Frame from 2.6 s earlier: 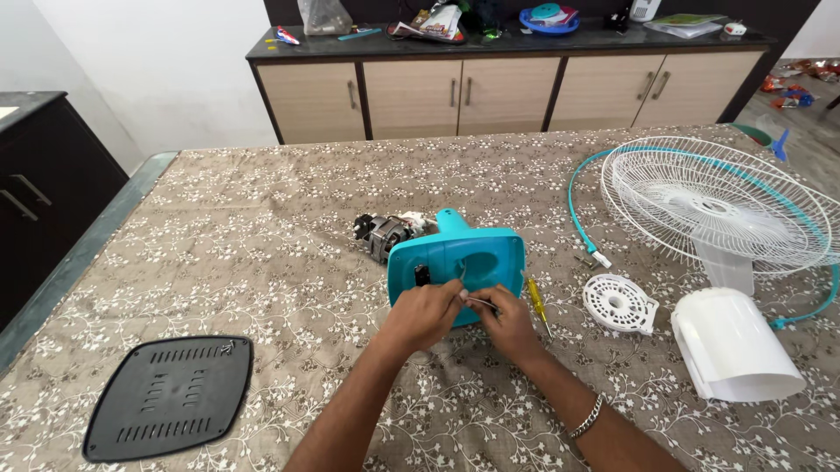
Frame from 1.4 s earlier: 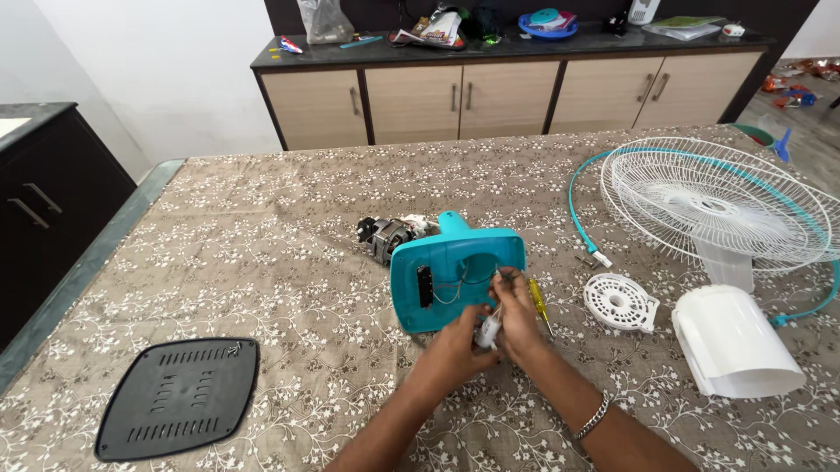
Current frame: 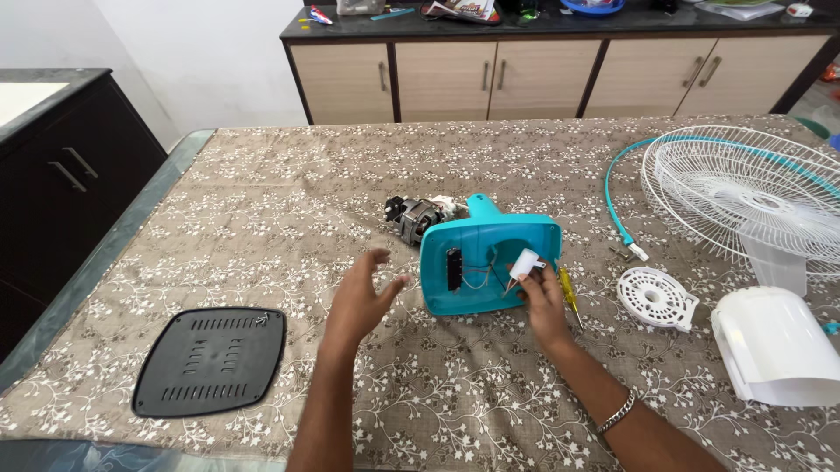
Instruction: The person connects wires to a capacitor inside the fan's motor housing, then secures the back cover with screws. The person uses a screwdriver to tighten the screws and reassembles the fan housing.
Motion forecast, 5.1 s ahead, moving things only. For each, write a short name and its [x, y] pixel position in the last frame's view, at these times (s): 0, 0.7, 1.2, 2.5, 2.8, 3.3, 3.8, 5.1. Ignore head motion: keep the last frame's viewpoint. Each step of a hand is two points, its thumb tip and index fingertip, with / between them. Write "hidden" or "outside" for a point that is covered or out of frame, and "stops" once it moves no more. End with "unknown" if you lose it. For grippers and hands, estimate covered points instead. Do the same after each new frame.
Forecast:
white cylindrical capacitor: [525, 265] [508, 272] [499, 274] [487, 269] [488, 259] [484, 256] [483, 254] hidden
left hand: [408, 279]/[385, 250] [385, 328]/[379, 321] [504, 293]/[494, 281] [492, 275]/[495, 253] [488, 264]/[488, 250] [489, 263]/[481, 258] [487, 258]/[477, 254] [488, 256]/[480, 258]
right hand: [524, 275]/[522, 261] [512, 278]/[508, 265] [509, 284]/[518, 266] [518, 277]/[521, 280] [509, 282]/[507, 267] [504, 285]/[507, 282] [500, 288]/[509, 289] [496, 258]/[493, 255]

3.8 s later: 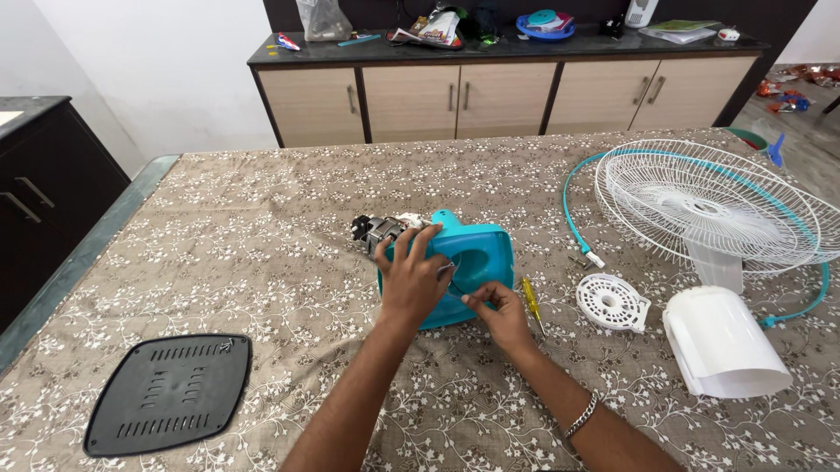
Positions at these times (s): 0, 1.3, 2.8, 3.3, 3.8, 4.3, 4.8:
yellow screwdriver: [532, 302] [532, 302] [532, 302] [529, 290] [549, 258] [498, 284] [482, 288]
right hand: [467, 299]/[475, 300] [460, 270]/[458, 268] [465, 270]/[477, 278] [524, 301]/[536, 280] [540, 268]/[548, 253] [490, 290]/[501, 278] [473, 294]/[483, 284]

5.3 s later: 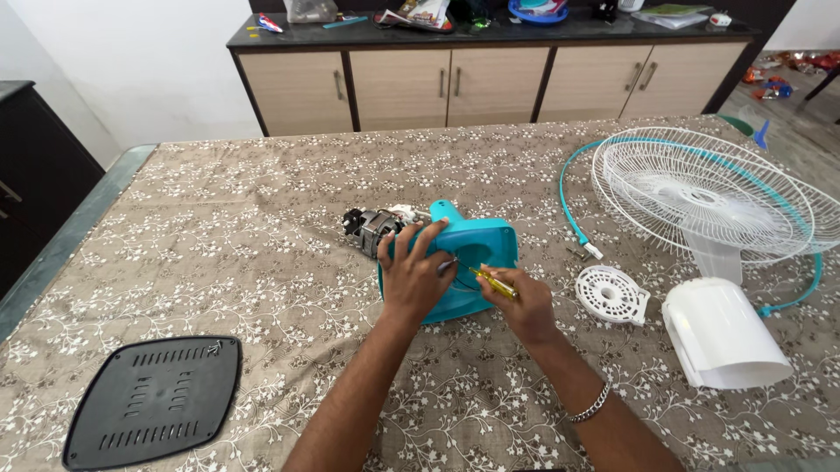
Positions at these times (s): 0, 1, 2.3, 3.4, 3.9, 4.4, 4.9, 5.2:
yellow screwdriver: [491, 281] [482, 275] [470, 275] [470, 280] [467, 277] [471, 278] [476, 274] [468, 278]
right hand: [482, 286]/[493, 277] [484, 289]/[488, 272] [475, 304]/[469, 289] [472, 313]/[467, 301] [470, 310]/[464, 300] [478, 300]/[469, 288] [484, 296]/[481, 277] [470, 311]/[465, 300]

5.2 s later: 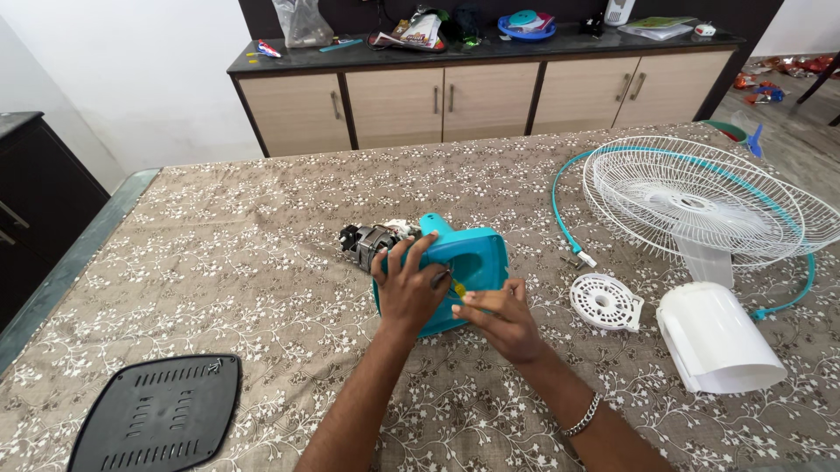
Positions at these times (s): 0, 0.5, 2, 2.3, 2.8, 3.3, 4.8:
right hand: [464, 323]/[457, 312] [469, 317]/[461, 307] [465, 321]/[459, 312] [482, 313]/[472, 297] [473, 314]/[462, 303] [468, 315]/[453, 306] [470, 314]/[464, 302]

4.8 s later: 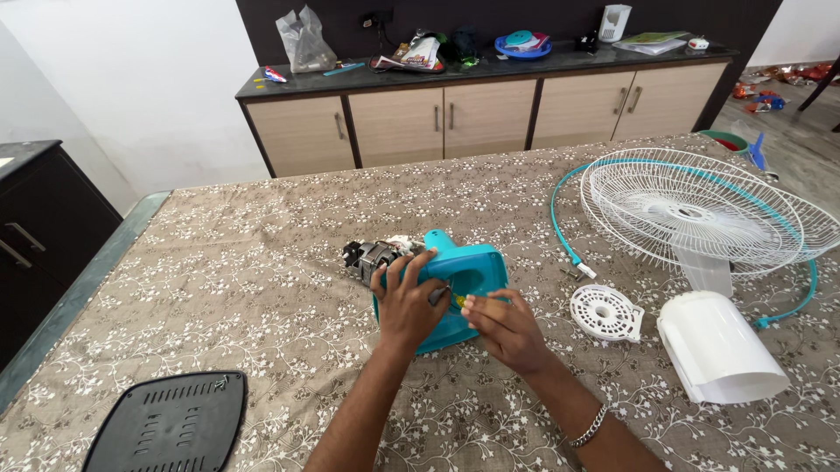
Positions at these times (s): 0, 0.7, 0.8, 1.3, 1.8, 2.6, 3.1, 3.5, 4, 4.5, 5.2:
yellow screwdriver: [461, 300] [455, 305] [456, 305] [462, 301] [547, 290] [531, 316] stops
white round perforated motor cover: [604, 313] [604, 313] [604, 313] [604, 313] [604, 313] [604, 313] [604, 313] [604, 313] [598, 314] [610, 338] [610, 338]
left hand: [446, 292]/[439, 292] [445, 291]/[438, 292] [446, 290]/[437, 293] [447, 292]/[439, 290] [449, 295]/[441, 283] [443, 293]/[439, 282] [343, 293]/[345, 290] [351, 296]/[351, 293] [364, 299]/[358, 291] [359, 297]/[353, 291] [181, 380]/[142, 373]
right hand: [470, 326]/[464, 313] [468, 329]/[455, 325] [469, 329]/[457, 325] [470, 321]/[471, 312] [546, 265]/[551, 256] [523, 296]/[532, 286] [545, 303]/[566, 276] [561, 296]/[573, 275] [564, 302]/[594, 273] [567, 292]/[583, 286] [564, 272]/[571, 276]

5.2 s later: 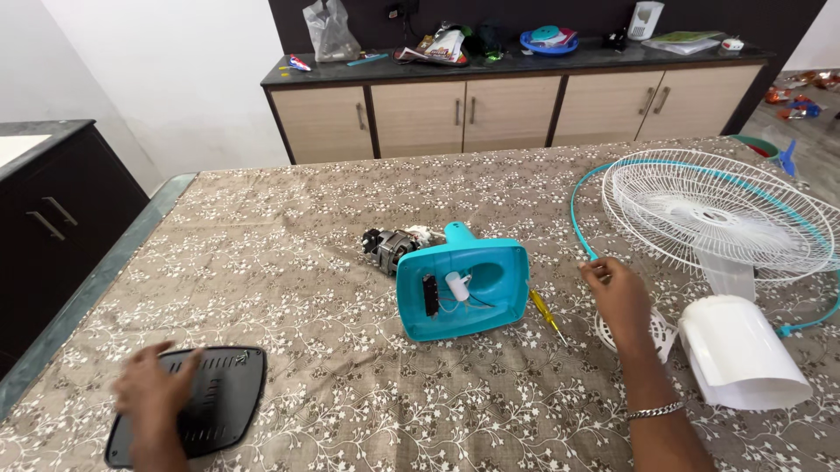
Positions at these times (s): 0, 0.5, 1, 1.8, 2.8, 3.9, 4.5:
yellow screwdriver: [545, 312] [545, 312] [551, 307] [561, 298] [573, 307] stops
black vented cover plate: [192, 404] [196, 406] [246, 395] [340, 379] [332, 378] stops
bunch of small screws: [241, 358] [241, 358] [295, 352] [384, 347] [389, 344] [398, 338] [462, 343]
left hand: [204, 355]/[167, 346] [148, 390]/[121, 395] [194, 379]/[186, 379] [323, 343]/[308, 337] [381, 350]/[383, 339] [400, 350]/[400, 341] [463, 351]/[462, 333]
right hand: [581, 269]/[588, 275] [524, 288]/[532, 278] [512, 305]/[517, 299] [558, 307]/[564, 294] [470, 339]/[471, 332] [467, 316]/[450, 329] [477, 327]/[459, 327]

